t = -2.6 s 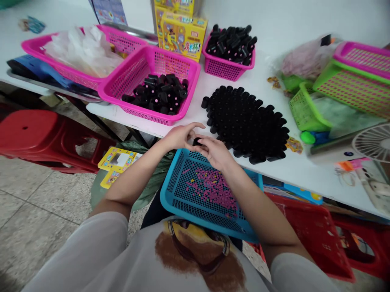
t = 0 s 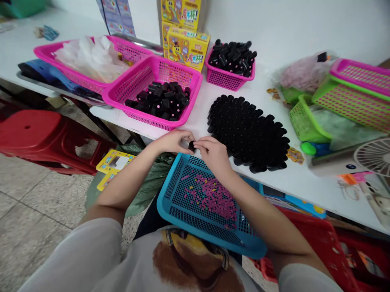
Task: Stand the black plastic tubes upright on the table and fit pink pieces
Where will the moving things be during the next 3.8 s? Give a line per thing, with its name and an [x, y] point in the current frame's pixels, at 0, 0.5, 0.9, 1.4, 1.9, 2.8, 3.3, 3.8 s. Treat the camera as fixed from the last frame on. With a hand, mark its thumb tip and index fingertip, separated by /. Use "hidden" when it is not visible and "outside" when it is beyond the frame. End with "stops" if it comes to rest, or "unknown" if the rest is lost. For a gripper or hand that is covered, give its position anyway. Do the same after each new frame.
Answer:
black plastic tube: hidden hidden hidden hidden hidden hidden [207, 138] [200, 147]
left hand: [192, 154]/[193, 146] [192, 154]/[193, 145] [193, 155]/[193, 146] [193, 155]/[198, 137] [193, 153]/[197, 138] [198, 117]/[195, 97] [208, 144]/[210, 135] [201, 154]/[204, 137]
right hand: [197, 145]/[190, 146] [198, 144]/[191, 146] [195, 143]/[196, 144] [190, 142]/[192, 142] [191, 142]/[191, 141] [207, 194]/[207, 191] [206, 185]/[203, 187] [203, 146]/[200, 147]

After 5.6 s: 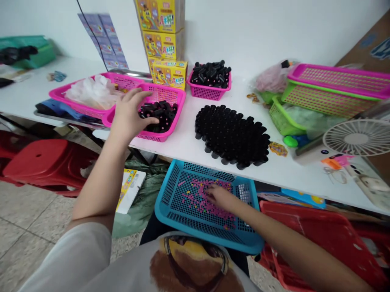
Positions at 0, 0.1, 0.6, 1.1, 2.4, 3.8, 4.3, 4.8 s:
black plastic tube: [199, 135] [199, 135] [195, 137] [190, 157] [189, 164] hidden hidden hidden
small pink piece: hidden hidden hidden [192, 155] [191, 163] hidden hidden hidden
left hand: [162, 122]/[158, 102] [173, 123]/[173, 111] [197, 143]/[198, 136] [192, 165]/[197, 149] [190, 170]/[193, 161] [189, 160]/[192, 151] stops

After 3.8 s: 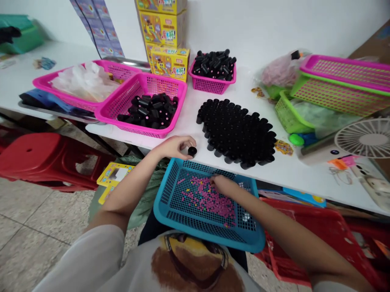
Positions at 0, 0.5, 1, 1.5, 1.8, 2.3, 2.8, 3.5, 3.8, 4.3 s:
small pink piece: hidden hidden hidden [191, 171] [194, 149] [193, 150] [194, 150] [189, 150] hidden hidden
left hand: [190, 158]/[193, 148] [191, 158]/[194, 149] [191, 157]/[194, 148] [190, 160]/[196, 147] [192, 159]/[196, 147] [192, 160]/[196, 149] [192, 160]/[196, 148] [189, 160]/[193, 152] [168, 108]/[161, 88] [200, 123]/[200, 115]
right hand: [207, 188]/[208, 182] [205, 178]/[205, 180] [197, 180]/[194, 180] [192, 172]/[188, 173] [194, 149]/[191, 150] [199, 151]/[190, 153] [200, 154]/[188, 151] [199, 161]/[186, 155] [207, 193]/[201, 193] [199, 194]/[199, 190]

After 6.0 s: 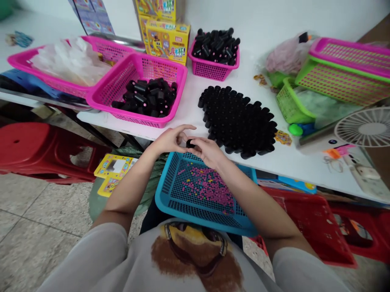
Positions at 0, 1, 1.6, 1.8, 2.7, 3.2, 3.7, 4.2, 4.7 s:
black plastic tube: hidden [200, 102] [190, 140] [190, 141] [188, 146] hidden hidden hidden hidden
black plastic tube: hidden hidden hidden hidden hidden hidden [206, 138] [194, 142] [194, 142]
small pink piece: hidden hidden [195, 141] [193, 140] [188, 145] hidden hidden hidden hidden
left hand: [191, 153]/[195, 131] [203, 104]/[202, 100] [193, 147]/[189, 139] [192, 147]/[191, 137] [189, 152]/[192, 141] [203, 127]/[204, 115] [205, 144]/[205, 135] [193, 149]/[196, 133] [194, 149]/[199, 133]

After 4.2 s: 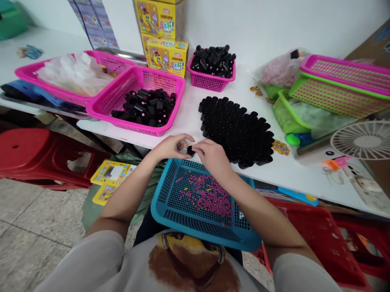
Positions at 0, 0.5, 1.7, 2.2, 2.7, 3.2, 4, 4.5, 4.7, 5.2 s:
black plastic tube: [191, 151] [191, 151] [191, 153] [173, 134] hidden hidden hidden hidden hidden hidden
black plastic tube: hidden hidden hidden hidden hidden [204, 121] [193, 150] stops
small pink piece: [193, 148] [193, 150] hidden [173, 133] hidden hidden hidden hidden hidden hidden
small pink piece: hidden hidden hidden hidden hidden hidden hidden [197, 162] [194, 149] [193, 150]
left hand: [190, 157]/[193, 142] [191, 157]/[197, 142] [189, 160]/[196, 138] [173, 141]/[175, 129] [201, 139]/[202, 122] [202, 138]/[204, 121] [191, 157]/[195, 146] stops
right hand: [194, 148]/[189, 150] [200, 154]/[188, 151] [188, 149]/[187, 148] [200, 185]/[196, 184] [202, 193]/[202, 186] unknown

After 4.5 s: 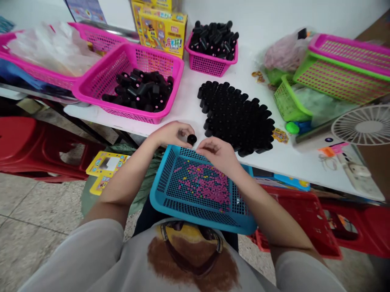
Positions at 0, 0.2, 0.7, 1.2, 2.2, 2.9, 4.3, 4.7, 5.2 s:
black plastic tube: hidden hidden hidden hidden hidden [206, 124] [187, 142] stops
small pink piece: [197, 150] [193, 137] [193, 138] [192, 139] [188, 144] hidden hidden hidden hidden
left hand: [191, 148]/[192, 138] [191, 148]/[192, 138] [192, 149]/[193, 138] [191, 148]/[192, 139] [187, 152]/[186, 144] [201, 137]/[208, 113] [188, 151]/[196, 134] [189, 149]/[191, 142] [189, 151]/[192, 140]
right hand: [196, 151]/[198, 150] [195, 137]/[195, 138] [200, 137]/[193, 143] [199, 140]/[195, 141] [191, 146]/[193, 137] [212, 186]/[204, 187] [194, 141]/[185, 142] [192, 144]/[182, 142] [200, 145]/[194, 144]

